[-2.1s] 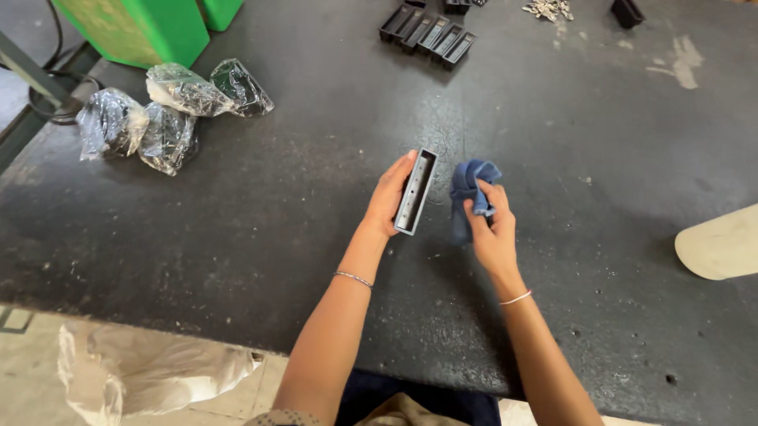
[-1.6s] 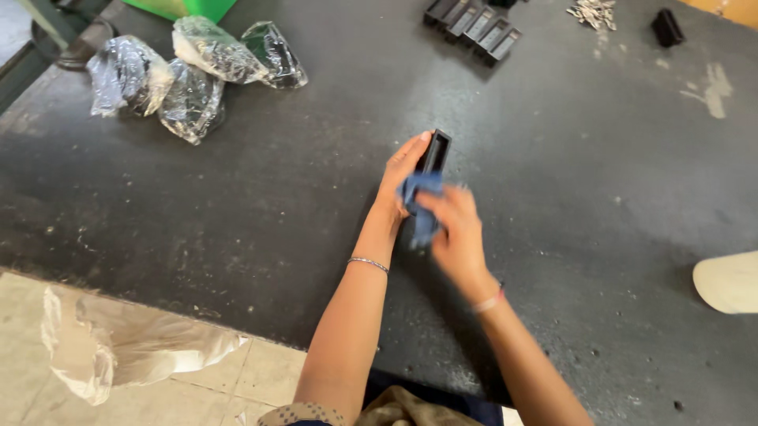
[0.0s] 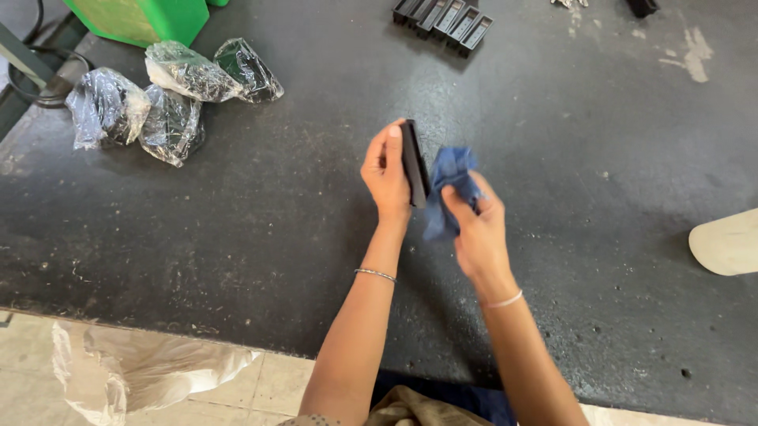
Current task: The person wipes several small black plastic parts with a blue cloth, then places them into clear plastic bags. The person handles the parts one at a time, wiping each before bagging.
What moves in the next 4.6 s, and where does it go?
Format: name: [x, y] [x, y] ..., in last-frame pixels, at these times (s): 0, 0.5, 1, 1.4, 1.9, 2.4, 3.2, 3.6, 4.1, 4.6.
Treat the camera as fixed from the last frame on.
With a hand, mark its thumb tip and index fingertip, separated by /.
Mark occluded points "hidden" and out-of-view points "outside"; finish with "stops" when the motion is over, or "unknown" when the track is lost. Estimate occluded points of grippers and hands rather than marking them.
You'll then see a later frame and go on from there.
blue cloth: [451, 187] [449, 116] [410, 137] [437, 193] [431, 200] [476, 212] [431, 235] [482, 170] [429, 175] [447, 250]
black rectangular plastic part: [415, 163] [429, 174] [422, 169] [417, 164] [412, 166] [417, 167] [429, 172] [421, 175] [414, 195] [415, 179]
left hand: [393, 132]/[399, 124] [411, 140]/[427, 144] [392, 143]/[411, 138] [396, 141]/[415, 134] [386, 138]/[410, 131] [396, 142]/[414, 145] [411, 145]/[430, 145] [413, 153]/[432, 142] [412, 159]/[429, 137] [416, 143]/[430, 121]
right hand: [447, 190]/[446, 174] [451, 134]/[452, 104] [413, 166]/[409, 133] [443, 213]/[437, 183] [437, 225]/[433, 191] [478, 229]/[475, 203] [434, 250]/[427, 235] [478, 178]/[481, 158] [442, 199]/[431, 168] [449, 263]/[442, 245]

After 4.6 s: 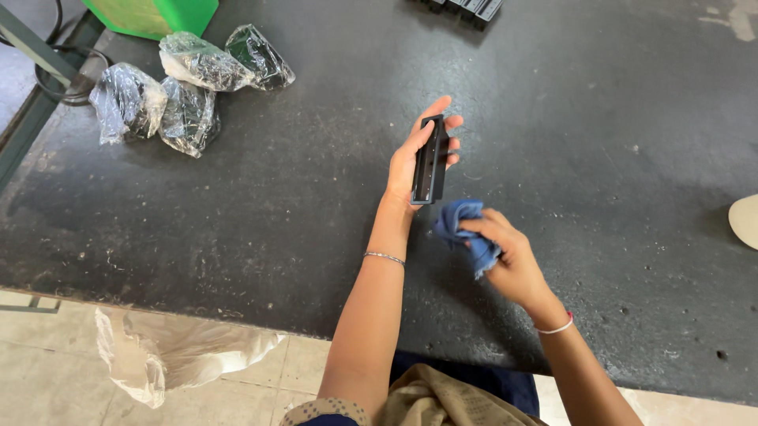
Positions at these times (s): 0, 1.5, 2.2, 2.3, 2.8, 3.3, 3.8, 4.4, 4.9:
blue cloth: [464, 232] [500, 184] [577, 127] [598, 124] [599, 163] [551, 104] [549, 128] [570, 164] [585, 189]
black rectangular plastic part: [430, 160] [439, 184] [541, 111] [574, 109] [580, 111] [565, 35] [565, 35] [565, 35] hidden
left hand: [430, 123]/[444, 99] [458, 137]/[494, 150] [389, 112]/[409, 101] [388, 117]/[402, 108] [397, 125]/[406, 120] [399, 129]/[407, 123] [402, 126]/[410, 122] [419, 107]/[429, 103] [398, 95]/[389, 88]
right hand: [467, 244]/[459, 226] [487, 183]/[486, 155] [563, 129]/[584, 131] [585, 125]/[606, 125] [586, 158]/[610, 156] [537, 88]/[570, 70] [537, 114]/[557, 87] [590, 129]/[593, 105] [602, 161]/[582, 160]

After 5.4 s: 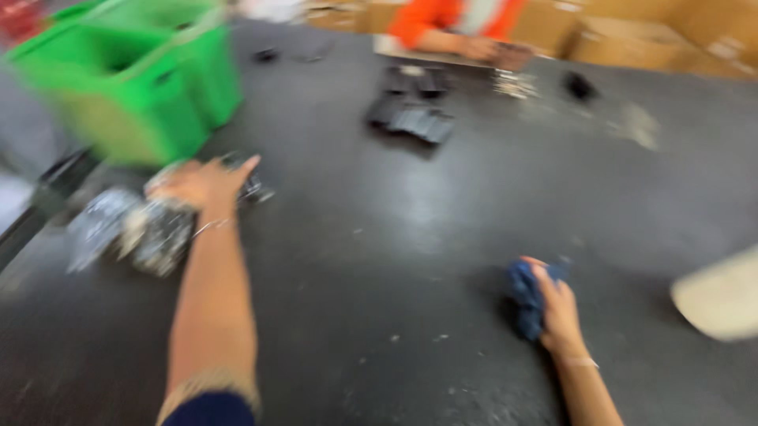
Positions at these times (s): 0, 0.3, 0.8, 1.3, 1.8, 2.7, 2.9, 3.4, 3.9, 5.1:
blue cloth: [529, 296] [524, 291] [558, 286] [652, 276] [661, 285] stops
clear plastic bag: [248, 180] [255, 192] [309, 248] [379, 295] [366, 294] [422, 292] [476, 285] [463, 287] [468, 302] [470, 315]
clear plastic bag of black parts: [175, 183] [199, 177] [254, 220] [323, 260] [320, 251] [233, 237] stops
left hand: [257, 163]/[208, 164] [268, 174]/[218, 164] [305, 244]/[283, 219] [375, 295]/[357, 258] [337, 265]/[319, 237] [401, 268]/[403, 250] [448, 280]/[461, 260] [450, 290]/[450, 259] [448, 281]/[442, 266] [453, 288]/[456, 271]
right hand: [538, 268]/[525, 261] [522, 270]/[509, 265] [549, 264]/[546, 260] [599, 287]/[629, 267] [487, 280]/[486, 270] [465, 289]/[465, 274] [479, 287]/[490, 263] [462, 296]/[471, 274] [466, 305]/[473, 282] [465, 300]/[465, 291]

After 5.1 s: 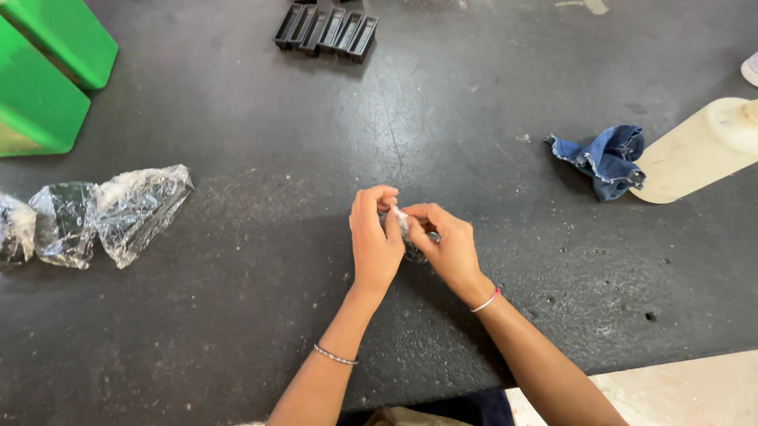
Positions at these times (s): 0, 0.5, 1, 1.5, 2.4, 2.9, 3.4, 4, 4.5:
clear plastic bag: [409, 234] [408, 235] [410, 237] [408, 231] [412, 231] [424, 224] [394, 240] [393, 228] [392, 236]
left hand: [394, 210]/[392, 193] [407, 214]/[404, 207] [402, 209]/[398, 205] [407, 216]/[401, 203] [407, 216]/[401, 204] [413, 214]/[399, 202] [392, 210]/[394, 206] [384, 208]/[374, 190] [381, 211]/[375, 206]
right hand: [410, 219]/[409, 211] [414, 217]/[418, 207] [412, 221]/[411, 207] [418, 215]/[419, 208] [424, 210]/[423, 204] [451, 192]/[441, 191] [418, 223]/[409, 206] [420, 212]/[422, 214] [413, 219]/[416, 202]

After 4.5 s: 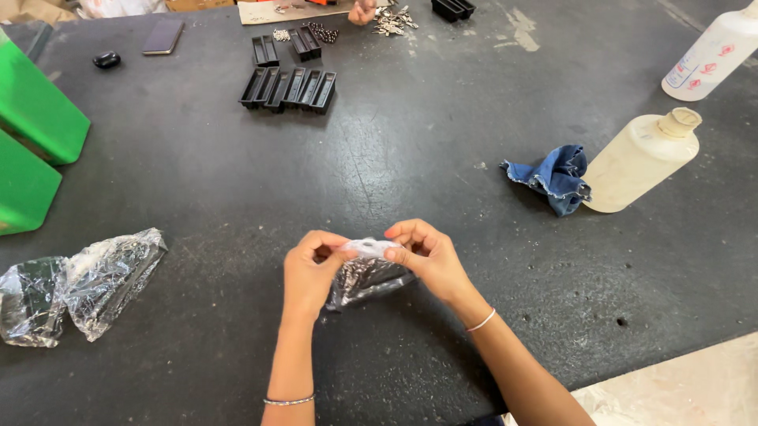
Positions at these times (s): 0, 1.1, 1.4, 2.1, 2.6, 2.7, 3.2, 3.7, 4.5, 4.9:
clear plastic bag: [368, 273] [362, 273] [366, 269] [377, 265] [389, 281] [388, 278] [385, 263] [337, 262] [362, 255] [374, 255]
left hand: [355, 250]/[349, 246] [350, 248]/[342, 245] [346, 245]/[341, 242] [347, 236]/[350, 234] [370, 241]/[369, 236] [363, 235]/[361, 229] [345, 228]/[346, 226] [299, 221]/[299, 219] [299, 225]/[298, 224] [333, 224]/[332, 226]
right hand: [386, 254]/[387, 237] [379, 270]/[381, 268] [384, 260]/[389, 258] [399, 250]/[407, 243] [414, 236]/[398, 235] [408, 243]/[396, 231] [410, 234]/[409, 233] [402, 228]/[403, 224] [376, 264]/[379, 238] [354, 264]/[357, 228]

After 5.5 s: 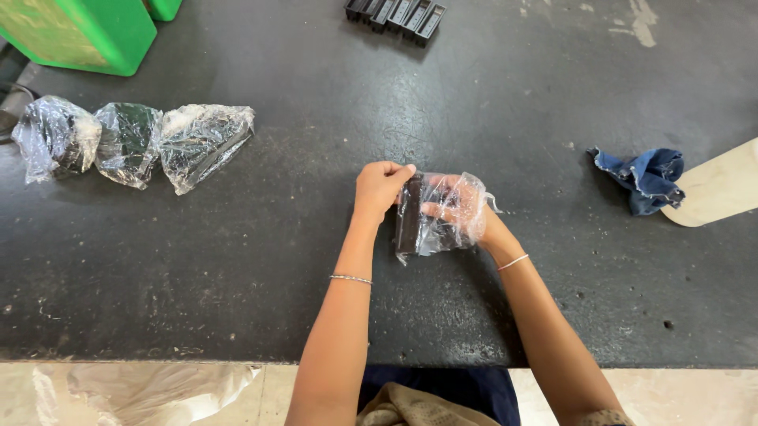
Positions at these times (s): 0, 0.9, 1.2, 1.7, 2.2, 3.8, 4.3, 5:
clear plastic bag: [442, 213] [398, 198] [346, 190] [355, 193] [379, 191] [720, 409] hidden hidden
clear plastic bag of black parts: [205, 143] [205, 143] [205, 143] [205, 143] [205, 143] hidden hidden [336, 161]
black rectangular plastic part: [407, 214] [463, 188] [485, 177] [498, 192] stops
black rectangular plastic part: [418, 217] [464, 205] [479, 201] [499, 230] [494, 211] stops
left hand: [413, 165]/[408, 173] [342, 146]/[341, 156] [285, 146]/[288, 156] [297, 144]/[299, 152] [326, 137]/[328, 144] unknown
right hand: [424, 210]/[430, 183] [448, 207]/[450, 182] [494, 190]/[502, 176] [504, 244]/[538, 211] [440, 234]/[475, 172] [722, 415]/[730, 411] [584, 372]/[583, 363] [755, 368]/[738, 357]

